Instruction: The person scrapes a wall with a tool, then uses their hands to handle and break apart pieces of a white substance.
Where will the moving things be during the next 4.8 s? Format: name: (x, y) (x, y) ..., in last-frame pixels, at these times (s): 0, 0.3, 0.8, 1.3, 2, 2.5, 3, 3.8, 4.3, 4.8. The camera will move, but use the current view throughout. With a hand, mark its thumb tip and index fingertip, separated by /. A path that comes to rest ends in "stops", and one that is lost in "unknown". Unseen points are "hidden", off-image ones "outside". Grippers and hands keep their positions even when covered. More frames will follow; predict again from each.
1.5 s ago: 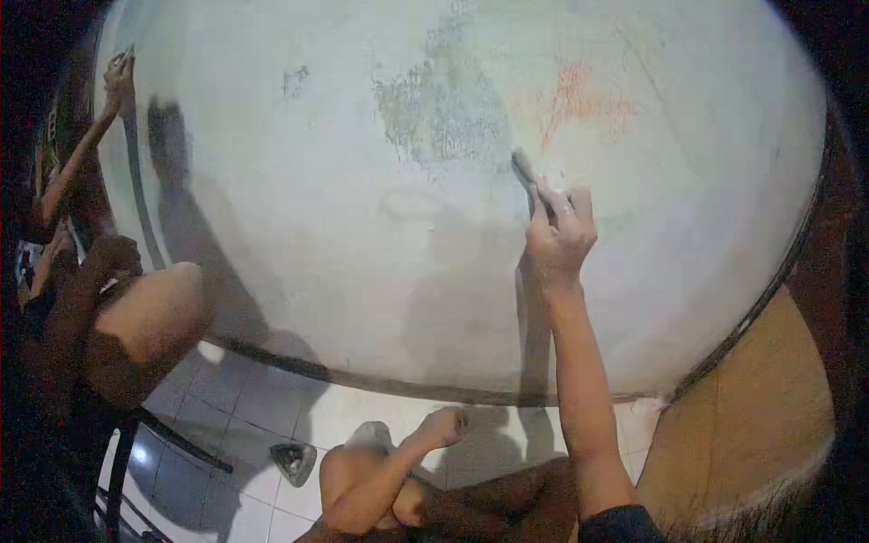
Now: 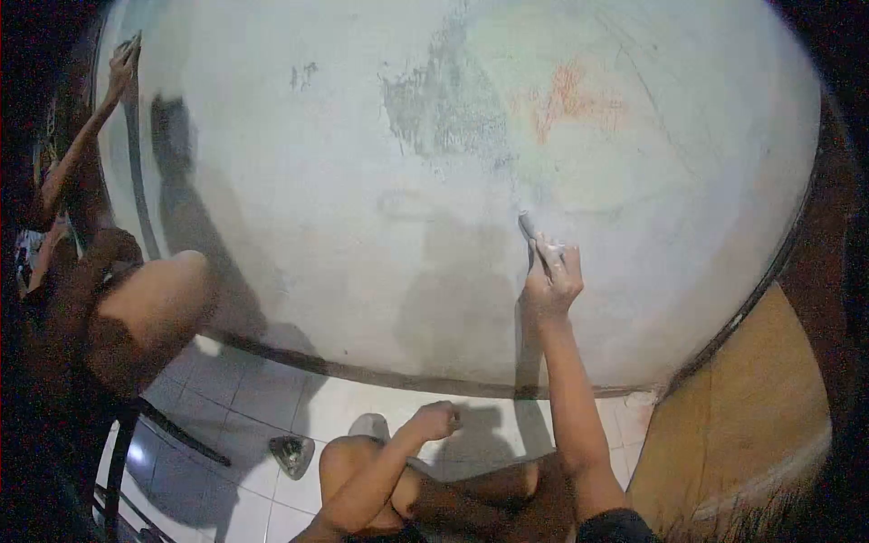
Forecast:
small metal scraper: (532, 235) (534, 142) (530, 173) (538, 212) (544, 167) (542, 282) (492, 417) (487, 426) stops
left hand: (457, 425)/(452, 417) (466, 423)/(457, 414) (452, 422)/(447, 415) (459, 425)/(449, 413) (454, 433)/(449, 421) (453, 442)/(446, 428) (465, 424)/(466, 414) (481, 410)/(479, 411) (480, 421)/(475, 415) (479, 419)/(474, 416)
right hand: (540, 250)/(539, 239) (546, 169)/(548, 157) (542, 184)/(543, 177) (549, 221)/(549, 215) (549, 185)/(552, 175) (540, 292)/(546, 290) (496, 423)/(493, 422) (486, 432)/(488, 427) (485, 426)/(480, 422) (485, 431)/(485, 427)

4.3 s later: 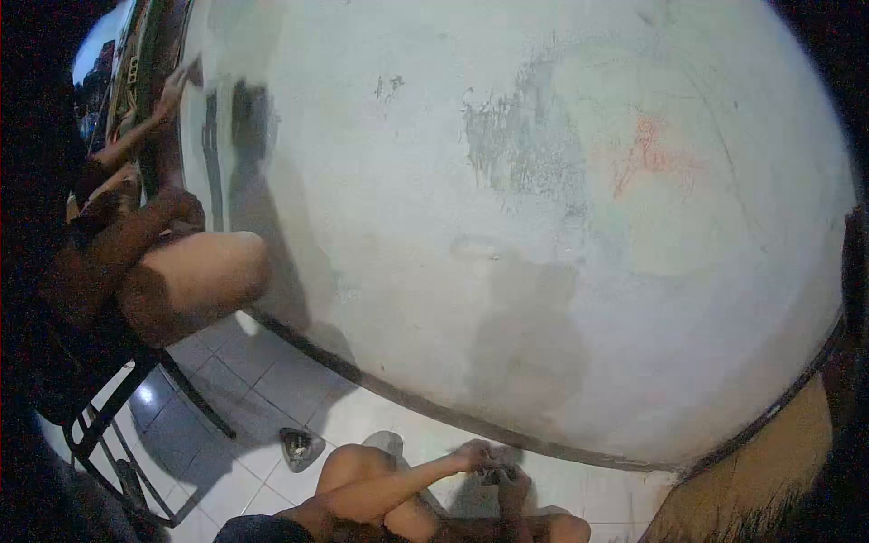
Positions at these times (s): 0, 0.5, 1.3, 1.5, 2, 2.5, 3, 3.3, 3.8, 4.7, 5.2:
left hand: (493, 466)/(491, 460) (494, 464)/(490, 460) (482, 467)/(476, 461) (488, 467)/(480, 464) (481, 466)/(475, 464) (476, 465)/(471, 464) (483, 468)/(474, 467) (481, 468)/(467, 465) (480, 470)/(472, 464) (499, 474)/(496, 473) (496, 470)/(492, 469)
right hand: (497, 472)/(494, 467) (496, 477)/(497, 474) (484, 475)/(493, 478) (491, 468)/(497, 476) (480, 475)/(493, 481) (488, 473)/(497, 479) (492, 476)/(509, 477) (490, 479)/(499, 482) (496, 477)/(496, 473) (504, 478)/(509, 474) (497, 478)/(500, 471)

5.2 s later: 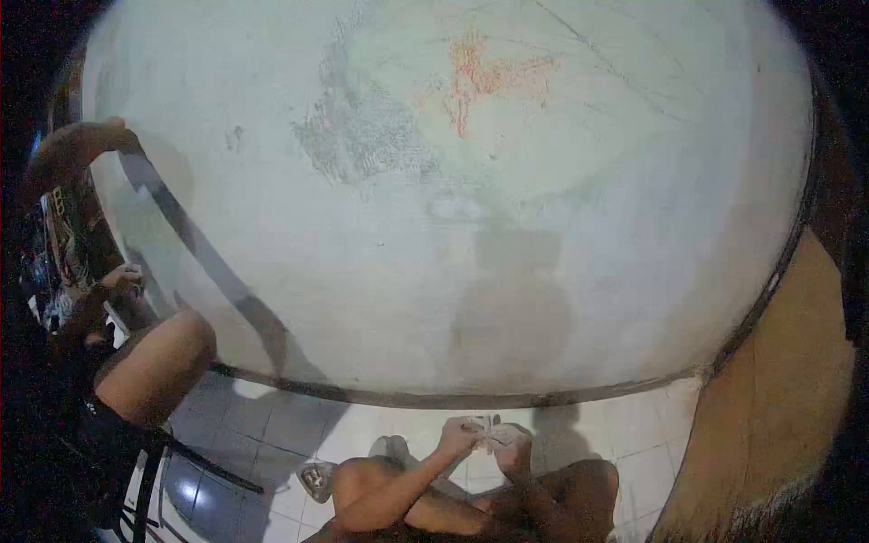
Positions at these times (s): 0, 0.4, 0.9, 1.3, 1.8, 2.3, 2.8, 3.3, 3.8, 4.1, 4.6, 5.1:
lump of white putty: (474, 426) (476, 424) (475, 430) (472, 432) (471, 430) (470, 435) (475, 431) (473, 422) (477, 422) (468, 415) (460, 413) (459, 414)
left hand: (484, 432)/(481, 432) (484, 429)/(480, 430) (488, 433)/(484, 430) (479, 430)/(477, 429) (476, 430)/(476, 427) (479, 436)/(480, 431) (486, 433)/(484, 433) (477, 432)/(470, 427) (483, 431)/(477, 423) (472, 426)/(469, 424) (468, 419)/(457, 419) (470, 420)/(461, 419)
right hand: (488, 440)/(489, 432) (493, 434)/(496, 428) (476, 457)/(488, 415) (474, 454)/(491, 417) (475, 452)/(497, 423) (468, 453)/(501, 421) (468, 451)/(499, 415) (486, 427)/(499, 406) (492, 428)/(494, 423) (522, 412)/(509, 412) (484, 433)/(488, 434) (488, 438)/(483, 429)

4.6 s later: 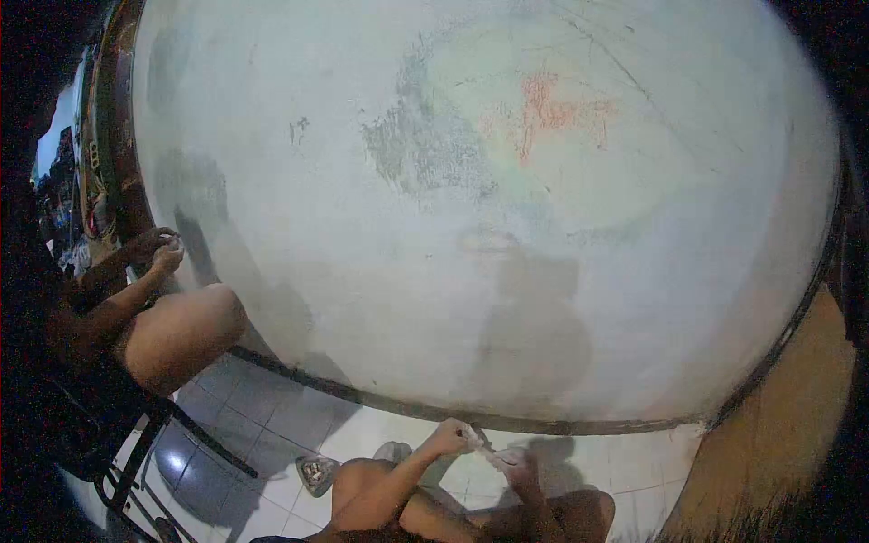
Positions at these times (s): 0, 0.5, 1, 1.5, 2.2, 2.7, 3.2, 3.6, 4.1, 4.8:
small metal scraper: (497, 456) (498, 456) (493, 460) (514, 420) (497, 188) (515, 238) (524, 262) (525, 452) (511, 447) (488, 458)
lump of white putty: (472, 436) (471, 436) (478, 441) (468, 414) (472, 428) (471, 431) (464, 431) (474, 432) (490, 438) (485, 440)
left hand: (479, 442)/(468, 441) (481, 444)/(472, 442) (488, 451)/(479, 447) (479, 411)/(471, 418) (480, 423)/(469, 429) (479, 431)/(466, 435) (474, 434)/(467, 430) (484, 443)/(480, 434) (500, 438)/(498, 434) (492, 444)/(479, 448)
right hand: (493, 459)/(496, 459) (495, 464)/(492, 455) (489, 464)/(488, 460) (520, 415)/(520, 409) (510, 208)/(510, 195) (528, 264)/(521, 243) (535, 289)/(533, 272) (529, 445)/(527, 439) (504, 449)/(509, 443) (474, 482)/(494, 440)

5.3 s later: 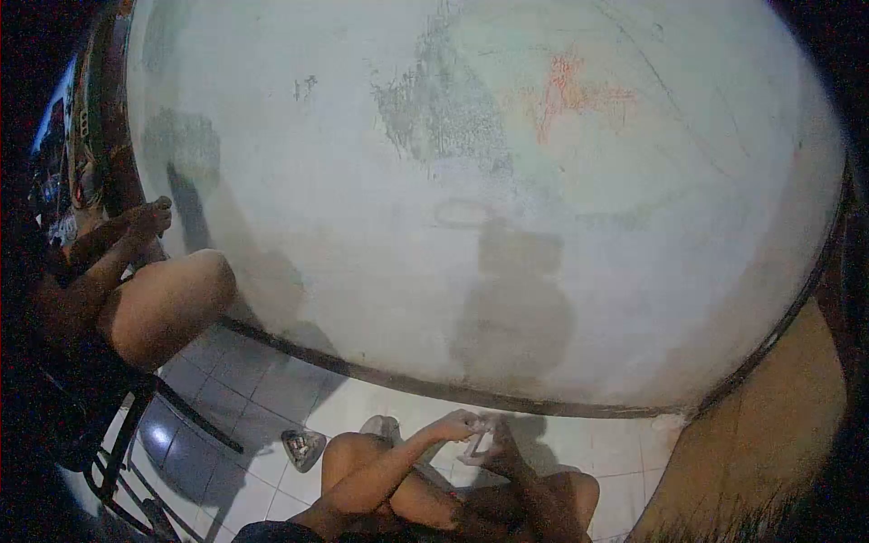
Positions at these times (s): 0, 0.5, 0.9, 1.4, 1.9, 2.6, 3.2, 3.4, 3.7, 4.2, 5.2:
small metal scraper: (478, 440) (475, 441) (483, 434) (537, 345) (543, 158) (536, 185) (533, 370) (511, 425) (493, 425) (489, 423) (657, 271)
lump of white putty: (478, 424) (476, 425) (473, 414) (470, 393) (474, 414) (474, 411) (474, 409) (474, 408) (480, 418) (476, 414) (471, 411)
left hand: (488, 427)/(471, 434) (486, 431)/(468, 431) (481, 420)/(469, 418) (485, 399)/(477, 402) (482, 424)/(474, 415) (472, 429)/(470, 421) (472, 428)/(469, 420) (482, 426)/(481, 417) (485, 427)/(486, 412) (482, 419)/(479, 415) (481, 417)/(470, 414)
right hand: (464, 458)/(479, 419) (458, 460)/(475, 423) (471, 442)/(480, 435) (535, 347)/(542, 339) (553, 180)/(556, 175) (548, 209)/(543, 199) (533, 364)/(535, 356) (514, 424)/(515, 414) (492, 431)/(497, 425) (483, 431)/(485, 427) (641, 276)/(651, 272)

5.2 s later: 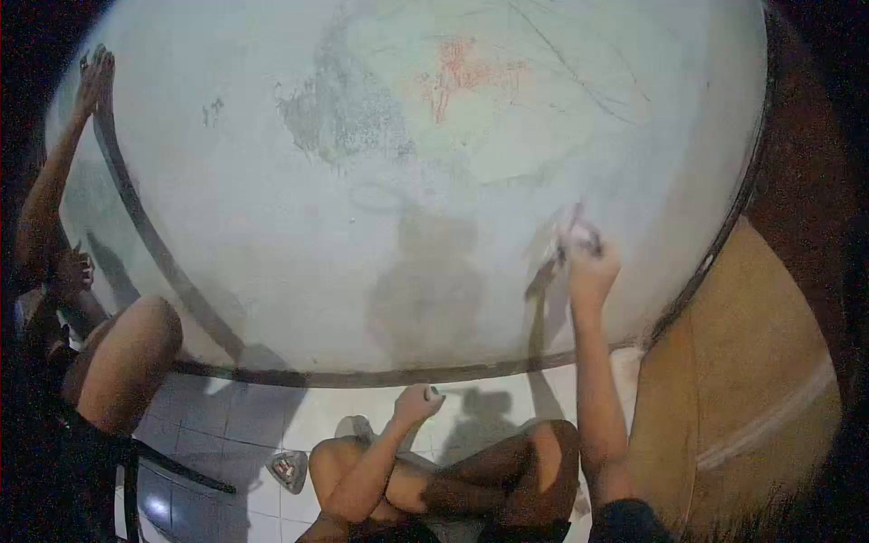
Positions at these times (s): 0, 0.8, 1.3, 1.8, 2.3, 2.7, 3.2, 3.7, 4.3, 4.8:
small metal scraper: (577, 228) (592, 163) (623, 136) (570, 179) (469, 406) (455, 402) (465, 398) (464, 401) stops
lump of white putty: (432, 394) hidden hidden hidden (453, 394) (440, 389) stops
left hand: (443, 397)/(432, 397) (452, 415)/(448, 408) (445, 417)/(442, 409) (443, 432)/(440, 421) (462, 406)/(462, 392) (450, 393)/(444, 388) stops
right hand: (562, 235)/(572, 230) (576, 160)/(586, 164) (606, 136)/(610, 140) (565, 193)/(562, 194) (467, 396)/(468, 390) (450, 418)/(449, 408) (462, 401)/(460, 399) (457, 402)/(457, 393) (451, 409)/(450, 401) (457, 407)/(451, 391)

